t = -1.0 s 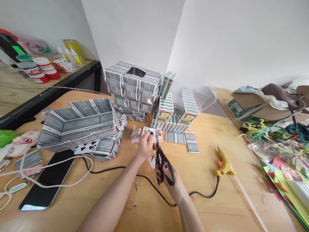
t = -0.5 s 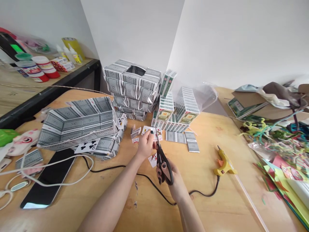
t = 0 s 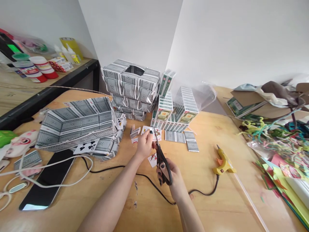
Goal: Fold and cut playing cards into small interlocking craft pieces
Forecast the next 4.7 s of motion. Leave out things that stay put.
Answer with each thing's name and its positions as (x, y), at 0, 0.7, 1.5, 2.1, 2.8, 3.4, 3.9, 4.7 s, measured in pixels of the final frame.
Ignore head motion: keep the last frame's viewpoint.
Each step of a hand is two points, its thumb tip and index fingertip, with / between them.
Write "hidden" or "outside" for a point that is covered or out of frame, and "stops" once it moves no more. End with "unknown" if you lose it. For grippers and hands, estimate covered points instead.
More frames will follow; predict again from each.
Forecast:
black-handled scissors: (161, 159) (170, 162) (179, 156) (185, 161) stops
small playing card strip: (152, 133) (151, 133) (147, 127) (148, 128) (151, 137) (148, 141) stops
small playing card offcut: hidden (151, 146) (151, 146) (150, 144) (157, 142) hidden hidden hidden
left hand: (153, 134)/(152, 140) (152, 133)/(152, 140) (150, 132)/(148, 129) (149, 130)/(148, 134) (156, 137)/(154, 141) (150, 142)/(148, 143) (155, 162)/(156, 151) (154, 167)/(155, 157)
right hand: (161, 164)/(161, 168) (167, 162)/(170, 167) (184, 159)/(182, 155) (151, 146)/(153, 147) (156, 142)/(157, 147) (171, 137)/(167, 147) (170, 134)/(165, 142) (168, 135)/(164, 143)

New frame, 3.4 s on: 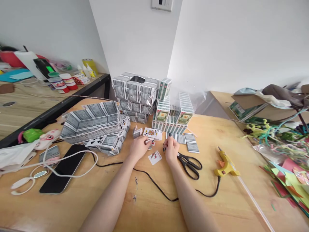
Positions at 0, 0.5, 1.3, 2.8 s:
square playing card half: (155, 157) (155, 157) (158, 159) (153, 137)
left hand: (151, 141)/(149, 142) (155, 160)/(156, 150) (154, 165)/(156, 156) (153, 143)/(153, 134)
right hand: (170, 136)/(166, 146) (169, 133)/(165, 142) (167, 134)/(164, 142) (158, 138)/(157, 135)

